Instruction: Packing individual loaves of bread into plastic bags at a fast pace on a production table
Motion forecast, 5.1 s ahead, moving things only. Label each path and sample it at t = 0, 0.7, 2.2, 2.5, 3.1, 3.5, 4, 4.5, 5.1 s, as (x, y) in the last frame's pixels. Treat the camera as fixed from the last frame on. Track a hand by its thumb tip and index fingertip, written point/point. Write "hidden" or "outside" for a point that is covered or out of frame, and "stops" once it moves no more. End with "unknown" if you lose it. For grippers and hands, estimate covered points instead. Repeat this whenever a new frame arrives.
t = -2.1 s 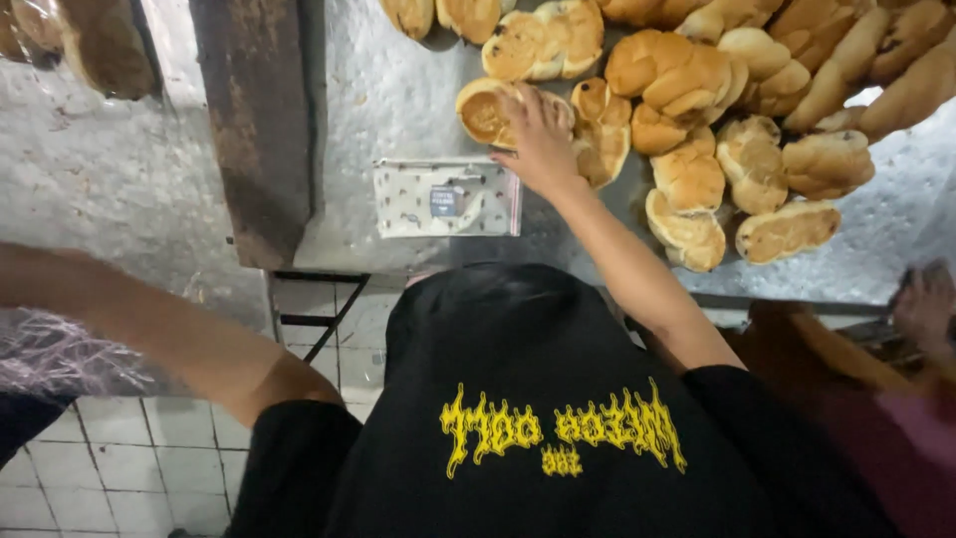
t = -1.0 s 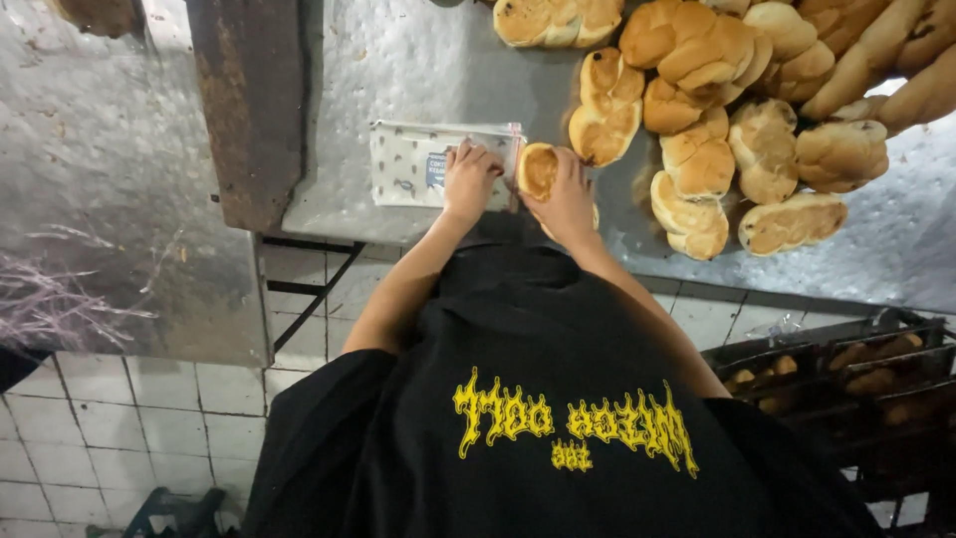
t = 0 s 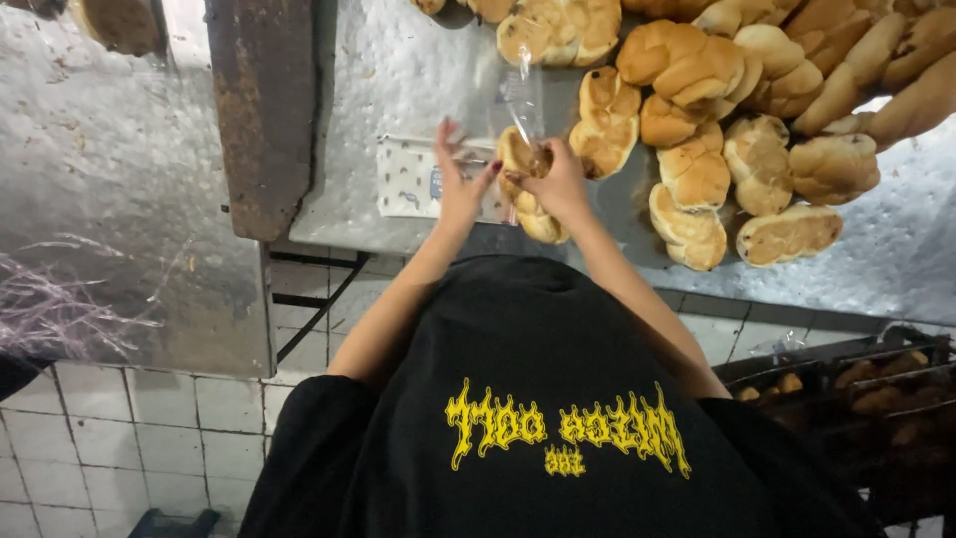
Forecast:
oval bread loaf: (530, 185) (509, 125) (459, 135) hidden hidden hidden hidden hidden hidden
braided raisin bread loaf: (605, 121) (605, 121) (605, 121) (605, 125) (587, 177) (537, 180) (542, 195) (531, 204) (492, 138)
clear plastic bag: (521, 127) (496, 106) (455, 133) hidden hidden hidden hidden hidden hidden
clear plastic bag: hidden hidden hidden hidden (451, 183) (451, 183) (452, 184) (460, 185) (465, 111)
left hand: (507, 161)/(463, 128) (495, 113)/(499, 105) (416, 113)/(424, 126) outside (503, 193)/(499, 187) (503, 195)/(502, 183) (495, 199)/(494, 182) (499, 201)/(501, 182) (471, 104)/(494, 99)
right hand: (509, 183)/(535, 152) (517, 153)/(533, 126) (529, 153)/(540, 131) (592, 137)/(631, 116) (560, 194)/(600, 154) (527, 195)/(548, 147) (533, 207)/(540, 170) (510, 212)/(511, 161) (496, 181)/(544, 115)

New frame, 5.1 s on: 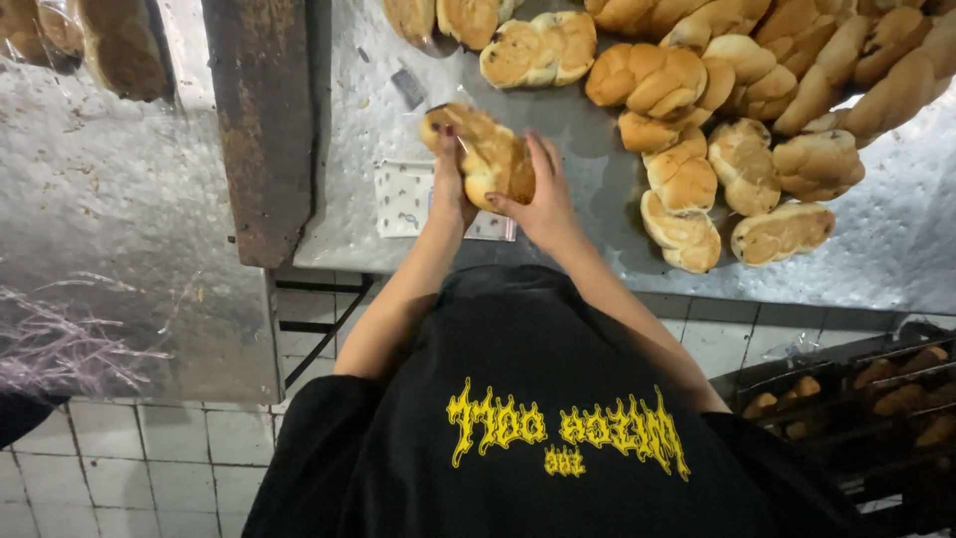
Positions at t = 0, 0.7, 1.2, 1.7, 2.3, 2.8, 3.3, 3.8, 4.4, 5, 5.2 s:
braided raisin bread loaf: (481, 152) (481, 119) (470, 110) (452, 127) (454, 131) (431, 122) hidden hidden hidden hidden hidden
pale raisin bread loaf: (538, 51) (538, 51) (538, 51) (538, 51) (538, 51) (538, 51) (523, 81) (571, 175) (536, 214) (505, 204) (499, 170)
clear plastic bag: (453, 129) (471, 114) (464, 107) (456, 131) (459, 133) (433, 133) hidden hidden hidden hidden hidden
clear plastic bag: hidden hidden hidden hidden hidden hidden hidden (446, 196) (461, 200) (488, 158) (488, 153)
left hand: (458, 121)/(480, 116) (508, 147)/(509, 133) (491, 131)/(488, 124) (510, 153)/(508, 185) (406, 140)/(407, 135) (407, 158)/(406, 162) (140, 179)/(159, 155) (497, 202)/(493, 192) (493, 206)/(491, 201) (497, 169)/(497, 160) (490, 158)/(496, 151)
right hand: (486, 192)/(529, 127) (502, 171)/(530, 117) (502, 160)/(533, 119) (510, 139)/(511, 118) (410, 150)/(440, 150) (474, 154)/(484, 152) (515, 112)/(522, 41) (539, 190)/(571, 138) (508, 225)/(513, 191) (499, 219)/(521, 161) (508, 218)/(536, 169)

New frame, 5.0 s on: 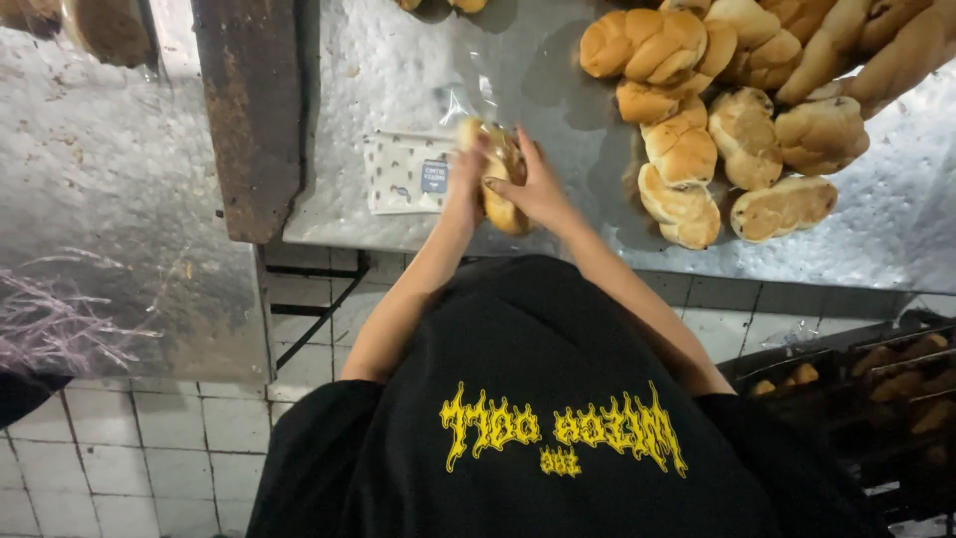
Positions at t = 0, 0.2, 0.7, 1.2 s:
pale raisin bread loaf: (497, 176) (491, 141) (497, 136) (506, 144)
clear plastic bag: (480, 127) (479, 121) (479, 119) (503, 138)
left hand: (488, 137)/(489, 131) (481, 127)/(488, 123) (505, 145)/(515, 126) (495, 138)/(504, 153)
right hand: (490, 190)/(513, 130) (499, 187)/(528, 136) (512, 175)/(534, 133) (507, 186)/(532, 132)

